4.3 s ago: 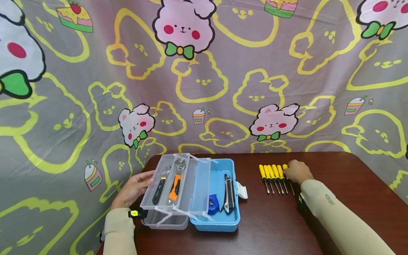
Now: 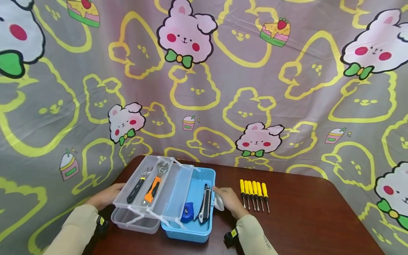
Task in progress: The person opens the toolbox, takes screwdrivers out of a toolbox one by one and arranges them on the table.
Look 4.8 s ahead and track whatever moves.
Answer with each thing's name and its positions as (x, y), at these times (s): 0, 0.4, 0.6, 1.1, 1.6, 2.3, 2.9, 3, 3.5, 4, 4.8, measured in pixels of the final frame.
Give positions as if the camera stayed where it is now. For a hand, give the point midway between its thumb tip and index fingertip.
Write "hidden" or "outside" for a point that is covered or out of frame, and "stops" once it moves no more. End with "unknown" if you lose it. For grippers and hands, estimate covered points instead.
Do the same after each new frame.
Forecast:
blue toolbox with clear lid: (173, 200) (173, 200) (173, 200) (174, 198) (176, 198) (180, 198) (183, 198) (183, 198) (186, 198) stops
left hand: (133, 192) (129, 190) (127, 187) (131, 180) (137, 173) (150, 178) (169, 184) (171, 185) (186, 191) (200, 199) (209, 208)
right hand: (212, 192) (212, 192) (212, 191) (212, 191) (212, 192) (212, 191) (213, 191) (213, 191) (218, 191) (221, 189) (221, 193)

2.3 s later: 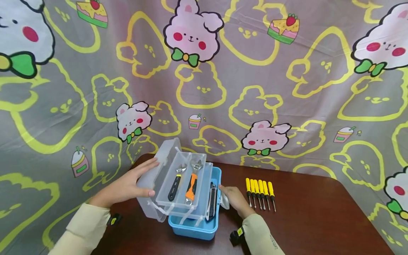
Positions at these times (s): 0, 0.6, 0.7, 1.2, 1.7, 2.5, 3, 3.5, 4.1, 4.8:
blue toolbox with clear lid: (186, 196) (189, 196) (190, 196) (192, 196) (194, 196) stops
left hand: (157, 176) (175, 182) (177, 183) (192, 189) (206, 197) (215, 206) (218, 215) (218, 219) (218, 217) (218, 216)
right hand: (218, 190) (219, 189) (219, 190) (224, 190) (227, 187) (227, 191) (222, 193) stops

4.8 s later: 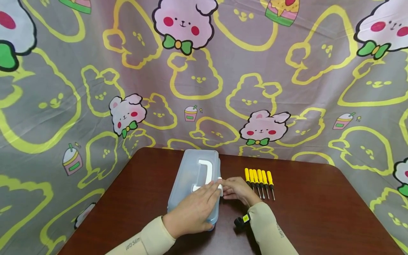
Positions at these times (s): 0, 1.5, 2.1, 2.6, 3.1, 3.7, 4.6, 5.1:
left hand: (217, 209) (195, 193) (170, 204) (174, 205) (173, 204) (169, 200) (174, 204) (170, 195)
right hand: (219, 184) (222, 174) (215, 154) (210, 154) (212, 156) (219, 159) (217, 156) (225, 159)

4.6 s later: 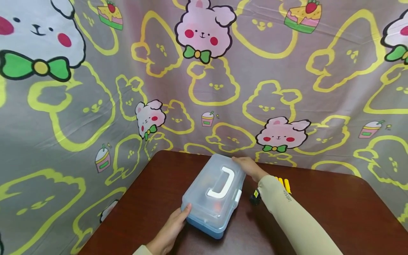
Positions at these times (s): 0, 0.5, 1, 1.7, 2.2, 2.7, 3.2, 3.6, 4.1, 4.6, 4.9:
blue toolbox with clear lid: (214, 195) (217, 192) (218, 190) (222, 186) (222, 184) (221, 182) (222, 182) (222, 182) (222, 181) (223, 177) (223, 174)
left hand: (191, 205) (187, 196) (185, 185) (187, 174) (191, 168) (194, 164) (193, 166) (189, 180) (191, 180) (192, 175) (193, 171)
right hand: (232, 160) (241, 164) (247, 169) (253, 174) (255, 178) (255, 181) (257, 182) (259, 185) (257, 185) (255, 180) (255, 176)

